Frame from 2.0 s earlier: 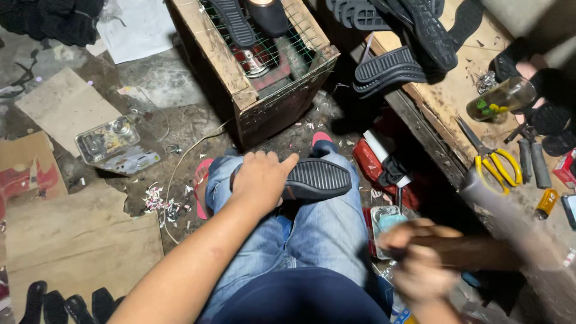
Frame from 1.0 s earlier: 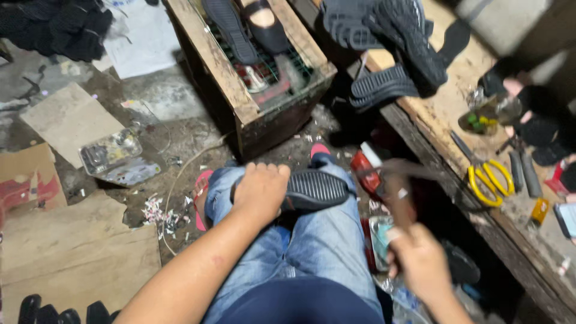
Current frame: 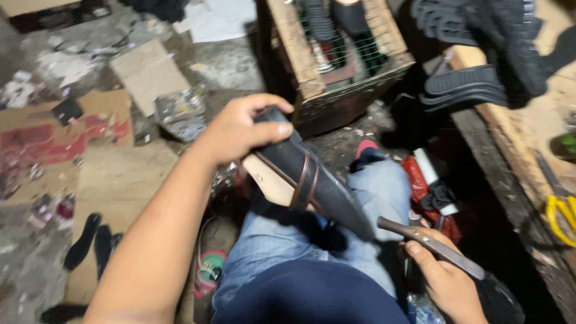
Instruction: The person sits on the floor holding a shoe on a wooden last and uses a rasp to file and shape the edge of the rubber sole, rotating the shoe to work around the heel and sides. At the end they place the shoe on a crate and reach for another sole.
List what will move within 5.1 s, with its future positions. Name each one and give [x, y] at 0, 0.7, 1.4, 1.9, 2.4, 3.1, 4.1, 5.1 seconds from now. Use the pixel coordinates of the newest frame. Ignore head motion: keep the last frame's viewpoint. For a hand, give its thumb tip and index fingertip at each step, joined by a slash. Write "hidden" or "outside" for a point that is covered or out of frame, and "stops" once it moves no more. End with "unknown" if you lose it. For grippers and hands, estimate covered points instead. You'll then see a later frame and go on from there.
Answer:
black strap shoe on wooden last: [304, 176] [276, 185] [256, 153] [245, 145] [247, 168] [251, 180] [249, 167] [249, 169]
cobbler's hammer with wooden handle: [428, 245] [344, 191] [321, 145] [291, 110] [311, 154] [322, 175] [293, 149] [290, 128]
left hand: [286, 134]/[289, 115] [287, 143]/[290, 145] [268, 106]/[268, 119] [259, 100]/[261, 113] [260, 120]/[260, 130] [264, 126]/[264, 136] [264, 115]/[261, 122] [263, 110]/[254, 130]
right hand: [412, 246]/[411, 237] [322, 200]/[328, 199] [303, 153]/[308, 153] [273, 130]/[283, 130] [294, 162]/[300, 167] [301, 183]/[303, 173] [266, 155]/[273, 150] [263, 141]/[260, 129]

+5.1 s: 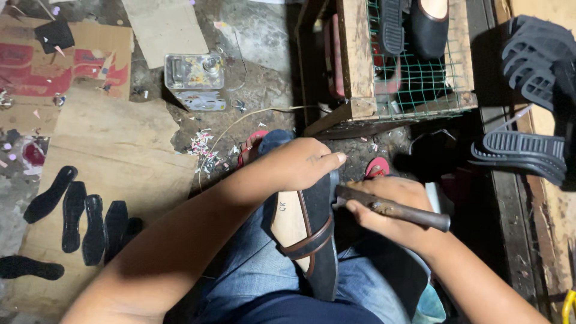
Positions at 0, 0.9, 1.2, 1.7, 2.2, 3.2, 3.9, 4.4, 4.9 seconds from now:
black strap shoe on wooden last: [309, 221] [330, 310] outside outside outside outside outside outside outside
cobbler's hammer with wooden handle: [389, 208] outside outside outside outside outside outside outside outside
left hand: [343, 158]/[320, 172] outside/[354, 263] outside outside outside outside outside outside outside/[405, 297]
right hand: [348, 210]/[346, 193] outside outside outside outside outside outside outside outside

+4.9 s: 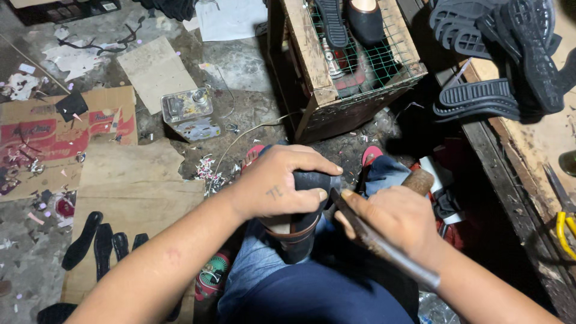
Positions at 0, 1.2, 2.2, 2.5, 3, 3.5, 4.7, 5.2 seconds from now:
black strap shoe on wooden last: [299, 216] [319, 210] [296, 195] [314, 214] [345, 211] [342, 201] [344, 197] [348, 200]
cobbler's hammer with wooden handle: [383, 236] [428, 239] [392, 250] [398, 305] [403, 281] [394, 265] [393, 261] [398, 274]
left hand: [316, 198]/[333, 173] [324, 234]/[342, 187] [247, 167]/[279, 171] [295, 219]/[321, 210] [338, 199]/[352, 204] [336, 193]/[350, 197] [335, 192]/[346, 191] [340, 194]/[354, 195]
right hand: [342, 220]/[346, 194] [379, 240]/[375, 205] [350, 243]/[349, 208] [364, 295]/[364, 267] [375, 264]/[383, 248] [368, 247]/[375, 231] [366, 244]/[374, 231] [372, 254]/[381, 243]

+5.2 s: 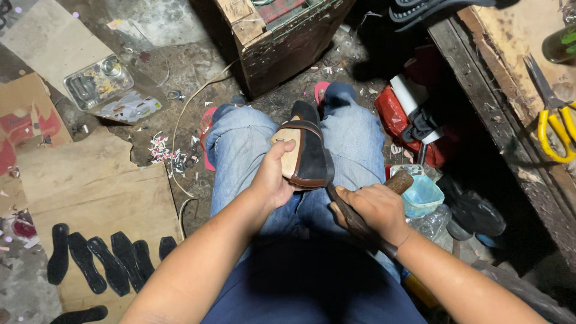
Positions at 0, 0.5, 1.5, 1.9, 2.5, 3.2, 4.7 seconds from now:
black strap shoe on wooden last: [302, 148] [302, 142] [301, 138] [254, 145] [225, 136] [231, 119] [224, 117]
cobbler's hammer with wooden handle: [362, 219] [365, 212] [359, 207] [334, 240] [309, 220] [297, 193] [305, 198]
left hand: [291, 144]/[309, 140] [291, 143]/[306, 138] [294, 145]/[305, 139] [241, 179]/[261, 151] [217, 178]/[227, 138] [221, 158]/[234, 123] [217, 160]/[227, 122]
right hand: [333, 204]/[339, 191] [333, 201]/[338, 184] [326, 202]/[334, 190] [299, 234]/[299, 210] [274, 216]/[275, 192] [263, 198]/[260, 176] [271, 193]/[268, 172]

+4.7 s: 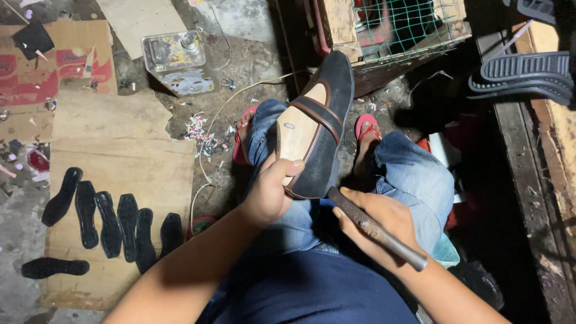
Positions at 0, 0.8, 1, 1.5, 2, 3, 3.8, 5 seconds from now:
black strap shoe on wooden last: [313, 128] [321, 141] [340, 147] [352, 226] [358, 213] [359, 202] [366, 199] [354, 262]
cobbler's hammer with wooden handle: [373, 228] [424, 200] [410, 214] [438, 297] [437, 295] [429, 257] [495, 250] [495, 323]
left hand: [295, 165]/[311, 132] [299, 174]/[320, 149] [331, 211]/[346, 176] [362, 169]/[359, 173] [376, 162]/[369, 162] [374, 152]/[365, 156] [310, 111]/[354, 139] [348, 304]/[381, 254]
right hand: [338, 212]/[342, 192] [395, 192]/[387, 188] [380, 214]/[382, 202] [407, 291]/[415, 280] [401, 286]/[421, 287] [391, 250]/[409, 259] [444, 255]/[462, 243] [428, 314]/[445, 306]

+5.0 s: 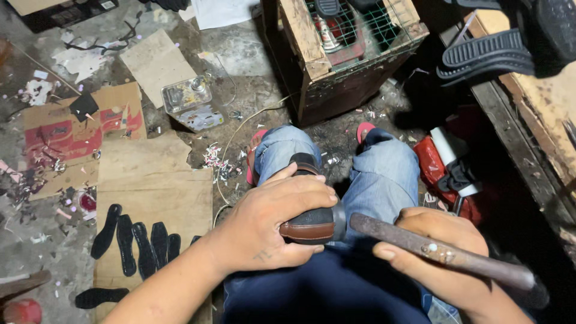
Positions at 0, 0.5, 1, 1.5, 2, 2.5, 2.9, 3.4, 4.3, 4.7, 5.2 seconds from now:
black strap shoe on wooden last: [311, 214] [301, 191] [314, 178] [312, 167] [347, 184] [334, 195] [298, 186] [292, 184] [293, 176] [289, 168] [287, 164]
cobbler's hammer with wooden handle: [435, 251] [426, 236] [428, 206] [418, 200] [423, 196] [430, 213] [378, 202] [352, 170] [362, 176] [351, 167] [340, 124]
left hand: [312, 252]/[328, 202] [312, 242]/[337, 200] [322, 204]/[340, 157] [323, 191]/[338, 149] [355, 232]/[330, 157] [281, 136]/[282, 132] [308, 136]/[287, 121] [306, 132]/[280, 116] [296, 117]/[279, 114] [286, 105]/[275, 101] [284, 104]/[272, 99]
right hand: [381, 253]/[394, 245] [365, 244]/[386, 245] [368, 205]/[391, 205] [361, 194]/[388, 196] [391, 209]/[398, 171] [398, 232]/[394, 192] [358, 209]/[360, 202] [327, 181]/[339, 186] [342, 186]/[343, 176] [319, 174]/[332, 168] [308, 137]/[319, 137]

